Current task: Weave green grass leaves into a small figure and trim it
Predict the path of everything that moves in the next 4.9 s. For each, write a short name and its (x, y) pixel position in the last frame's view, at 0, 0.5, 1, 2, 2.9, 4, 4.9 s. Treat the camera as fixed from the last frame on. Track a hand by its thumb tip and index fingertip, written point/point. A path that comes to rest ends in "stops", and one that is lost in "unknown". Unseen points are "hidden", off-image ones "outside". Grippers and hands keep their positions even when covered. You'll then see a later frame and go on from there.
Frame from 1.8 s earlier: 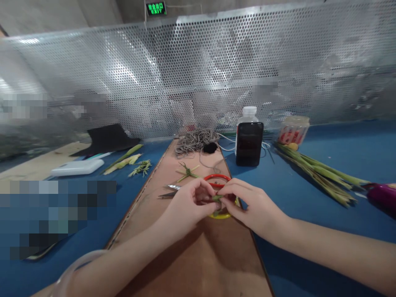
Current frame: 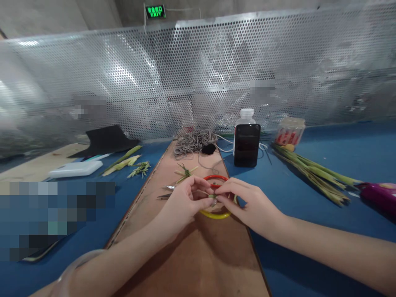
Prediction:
small folded green grass strip: (214, 196) (215, 196) (216, 197) (215, 196) (220, 198) (216, 199) (224, 205)
left hand: (216, 200)/(209, 187) (217, 198)/(209, 185) (214, 192)/(213, 189) (213, 193)/(210, 185) (217, 195)/(215, 186) (216, 194)/(213, 187) (220, 197)/(217, 189)
right hand: (221, 197)/(215, 197) (223, 197)/(217, 196) (224, 197)/(217, 197) (222, 197)/(216, 199) (223, 200)/(219, 201) (223, 200)/(217, 200) (222, 206)/(220, 206)

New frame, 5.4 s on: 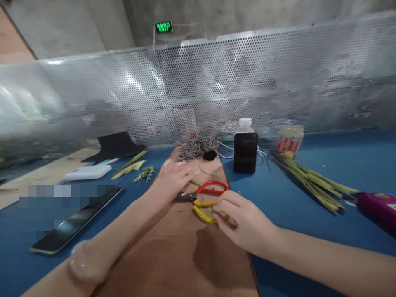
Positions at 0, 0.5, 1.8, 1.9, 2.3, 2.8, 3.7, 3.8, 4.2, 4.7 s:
woven green grass figure: (191, 180) (183, 177) (212, 198) (212, 198) (212, 199) (212, 204) (208, 205) (208, 206) (212, 211) (211, 206)
left hand: (187, 179)/(198, 177) (183, 176)/(189, 175) (216, 203)/(219, 195) (217, 204)/(220, 195) (217, 206)/(220, 196) (219, 208)/(220, 201) (218, 208)/(218, 202) (217, 207)/(217, 203) (220, 218)/(222, 206) (220, 212)/(222, 200)
right hand: (219, 212)/(217, 217) (222, 217)/(224, 227) (224, 197)/(220, 197) (225, 194)/(221, 193) (222, 197)/(218, 197) (221, 198)/(218, 201) (219, 200)/(214, 203) (220, 201)/(214, 204) (222, 201)/(215, 204) (222, 200)/(216, 199)

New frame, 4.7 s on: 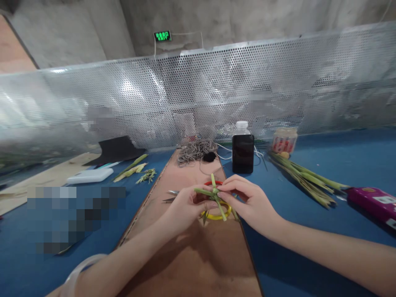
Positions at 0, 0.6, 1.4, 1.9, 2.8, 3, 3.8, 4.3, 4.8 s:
left hand: (220, 205)/(222, 195) (220, 206)/(223, 193) (221, 203)/(224, 190) (219, 206)/(224, 193) (218, 203)/(223, 194) (220, 205)/(224, 193) (220, 209)/(224, 194) (225, 208)/(231, 195) (220, 204)/(226, 195)

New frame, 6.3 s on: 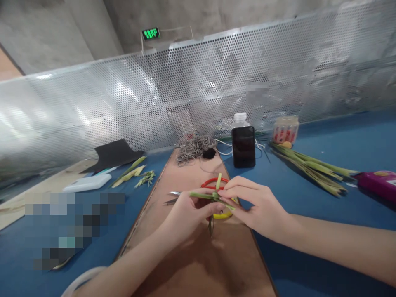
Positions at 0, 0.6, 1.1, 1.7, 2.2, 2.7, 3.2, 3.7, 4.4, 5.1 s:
woven green grass figure: (214, 197) (215, 196) (215, 195) (214, 206) (213, 211) (213, 209) (215, 205) (216, 203) stops
left hand: (225, 206)/(228, 195) (222, 197)/(227, 195) (224, 195)/(231, 198) (221, 199)/(224, 203) (219, 204)/(223, 209) (216, 197)/(225, 211) (220, 195)/(220, 201) (222, 197)/(218, 199) (223, 205)/(219, 199) (226, 203)/(220, 201)
right hand: (227, 201)/(221, 201) (228, 199)/(223, 205) (225, 198)/(223, 206) (221, 201)/(216, 196) (221, 202)/(220, 206) (223, 200)/(221, 205) (224, 199)/(221, 202) (220, 196)/(223, 198) (223, 199)/(225, 201) (226, 206)/(230, 202)

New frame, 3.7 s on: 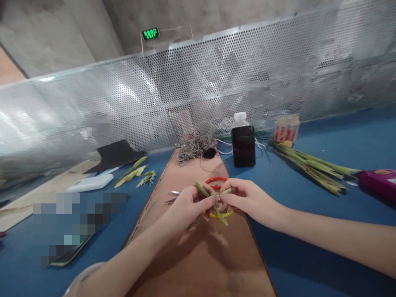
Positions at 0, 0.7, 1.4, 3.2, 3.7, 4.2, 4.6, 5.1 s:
woven green grass figure: (215, 202) (215, 199) (217, 201) (168, 176) (180, 179) (187, 185) (192, 192) (193, 193)
thin black thread: (202, 168) (202, 168) (202, 168) hidden (186, 169) (192, 175) (193, 176) (189, 177)
left hand: (221, 196)/(217, 198) (222, 204)/(218, 198) (225, 202)/(219, 200) (170, 169)/(169, 171) (185, 176)/(182, 179) (198, 188)/(197, 188) (204, 199)/(203, 195) (202, 200)/(205, 198)
right hand: (219, 195)/(222, 197) (222, 198)/(225, 200) (225, 205)/(229, 201) unknown

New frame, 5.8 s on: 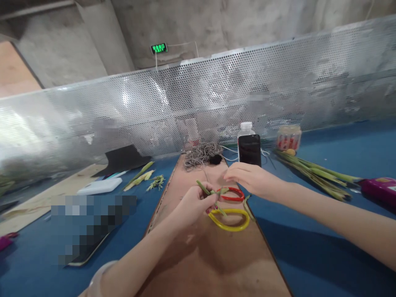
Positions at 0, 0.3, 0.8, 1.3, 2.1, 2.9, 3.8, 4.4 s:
thin black thread: (213, 183) (217, 191) (217, 193) (219, 189) (220, 177) (213, 178) stops
left hand: (219, 196)/(218, 199) (221, 195)/(218, 195) (222, 200)/(221, 197) (218, 197)/(217, 191) (217, 192)/(214, 187) (214, 186)/(213, 185) stops
right hand: (232, 178)/(225, 182) (226, 192)/(222, 195) (224, 190)/(220, 195) (223, 190)/(222, 192) (229, 174)/(223, 170) (225, 189)/(220, 191) (222, 187)/(217, 187) (218, 190)/(218, 191)

